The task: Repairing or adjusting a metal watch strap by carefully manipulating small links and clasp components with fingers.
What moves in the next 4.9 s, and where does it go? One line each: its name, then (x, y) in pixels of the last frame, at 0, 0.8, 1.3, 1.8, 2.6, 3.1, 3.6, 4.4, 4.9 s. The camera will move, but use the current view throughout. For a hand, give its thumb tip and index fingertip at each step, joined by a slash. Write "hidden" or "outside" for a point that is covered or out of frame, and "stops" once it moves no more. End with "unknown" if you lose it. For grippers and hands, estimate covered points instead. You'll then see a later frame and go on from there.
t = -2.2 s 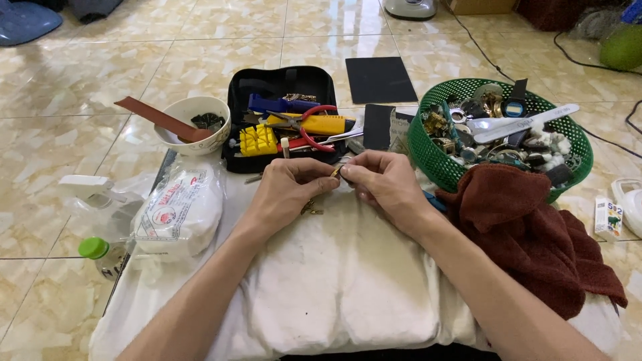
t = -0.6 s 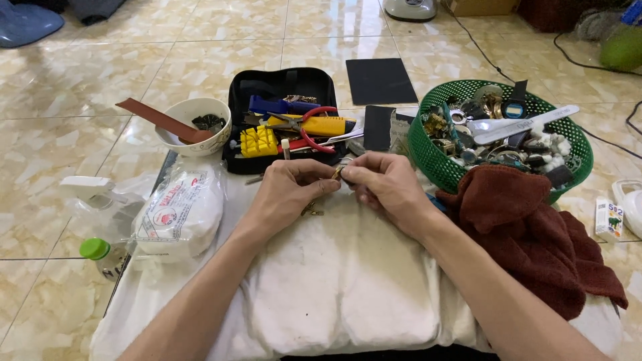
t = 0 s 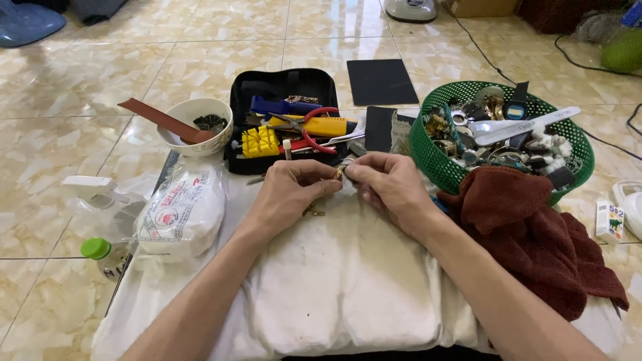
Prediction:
left hand: (341, 188)/(341, 177) (340, 187)/(340, 177) (339, 188)/(339, 177) (339, 188)/(339, 177) (330, 173)/(338, 164) (329, 172)/(335, 165) (332, 175)/(337, 162) (334, 191)/(336, 162) (332, 189)/(338, 158)

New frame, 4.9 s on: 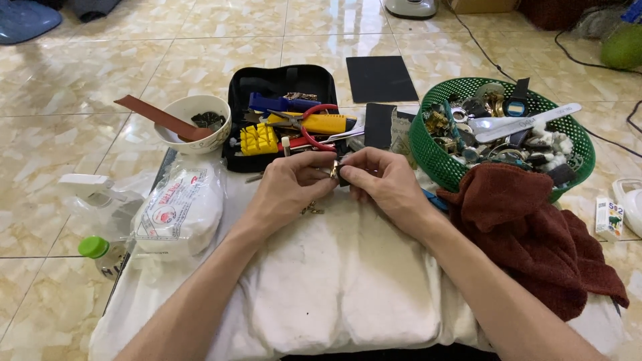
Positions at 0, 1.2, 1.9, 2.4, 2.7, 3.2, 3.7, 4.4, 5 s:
left hand: (332, 187)/(337, 155) (336, 193)/(339, 170) (339, 190)/(338, 158) (330, 184)/(339, 164) (334, 177)/(339, 169) (333, 178)/(337, 173) (331, 178)/(336, 173) (329, 167)/(329, 154) (336, 196)/(338, 159)

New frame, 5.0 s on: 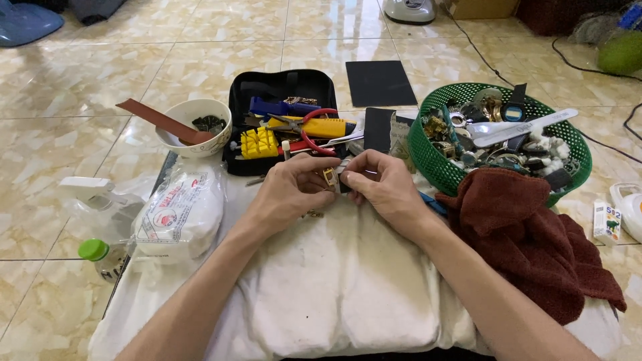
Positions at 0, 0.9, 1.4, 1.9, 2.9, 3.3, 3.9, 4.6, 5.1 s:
left hand: (336, 200)/(338, 164) (336, 190)/(336, 164) (338, 191)/(336, 164) (340, 191)/(339, 166) (336, 187)/(337, 163) (335, 187)/(336, 162) (330, 186)/(329, 145) (337, 188)/(331, 166) (337, 190)/(334, 171)

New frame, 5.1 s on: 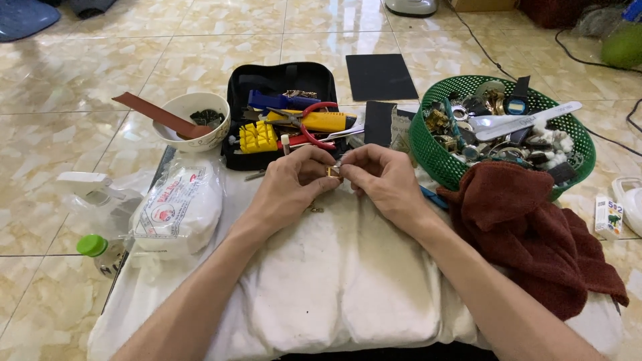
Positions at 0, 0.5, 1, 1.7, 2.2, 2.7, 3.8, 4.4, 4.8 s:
left hand: (338, 184)/(334, 165) (338, 185)/(334, 164) (338, 181)/(326, 162) (339, 185)/(331, 143) (339, 187)/(338, 161) stops

